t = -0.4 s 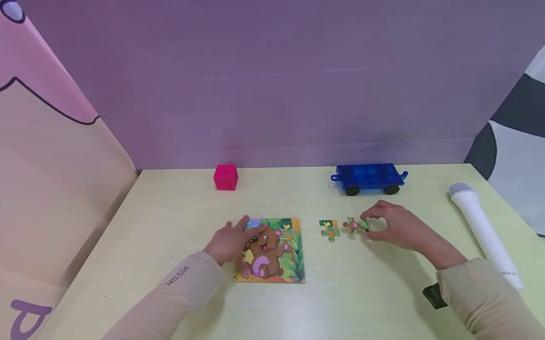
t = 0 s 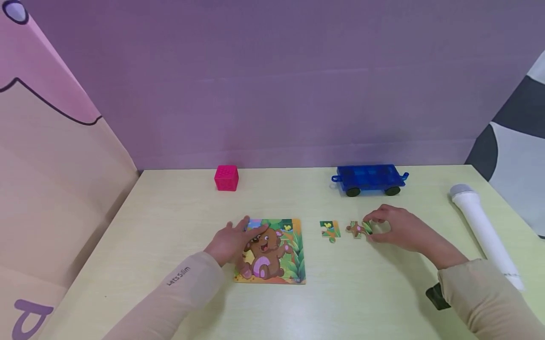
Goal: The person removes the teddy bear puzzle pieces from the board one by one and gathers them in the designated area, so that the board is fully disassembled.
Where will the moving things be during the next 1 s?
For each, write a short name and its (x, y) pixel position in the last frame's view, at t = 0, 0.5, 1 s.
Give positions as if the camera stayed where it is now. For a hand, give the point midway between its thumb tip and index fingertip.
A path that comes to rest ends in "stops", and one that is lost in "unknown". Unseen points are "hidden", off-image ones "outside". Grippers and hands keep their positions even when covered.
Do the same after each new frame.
right hand: (372, 230) (372, 231) (358, 229)

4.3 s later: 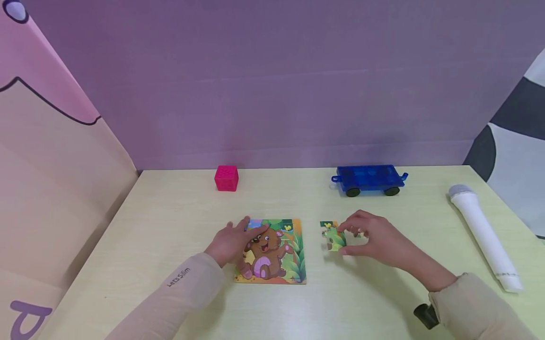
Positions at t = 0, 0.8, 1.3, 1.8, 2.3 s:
corner puzzle piece with green leaves: (335, 242) (387, 229) (390, 229) (389, 230) hidden
right hand: (345, 240) (396, 229) (399, 230) (396, 229) (360, 227)

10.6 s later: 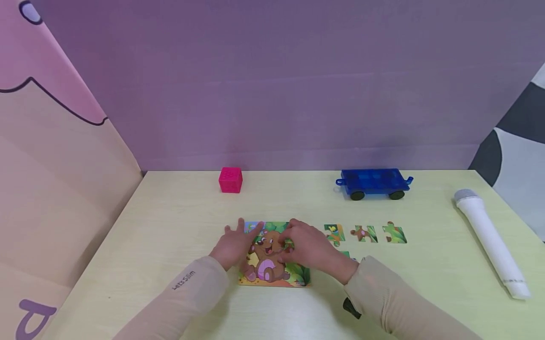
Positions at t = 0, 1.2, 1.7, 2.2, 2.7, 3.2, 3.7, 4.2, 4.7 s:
brown puzzle piece with bear mouth and chest: (274, 251) (279, 249) (296, 248) (332, 249) (365, 258) (375, 262) (376, 263) (375, 262) hidden
right hand: (289, 251) (295, 245) (312, 248) (343, 251) (375, 257) (386, 262) (387, 263) (368, 255) (333, 257)

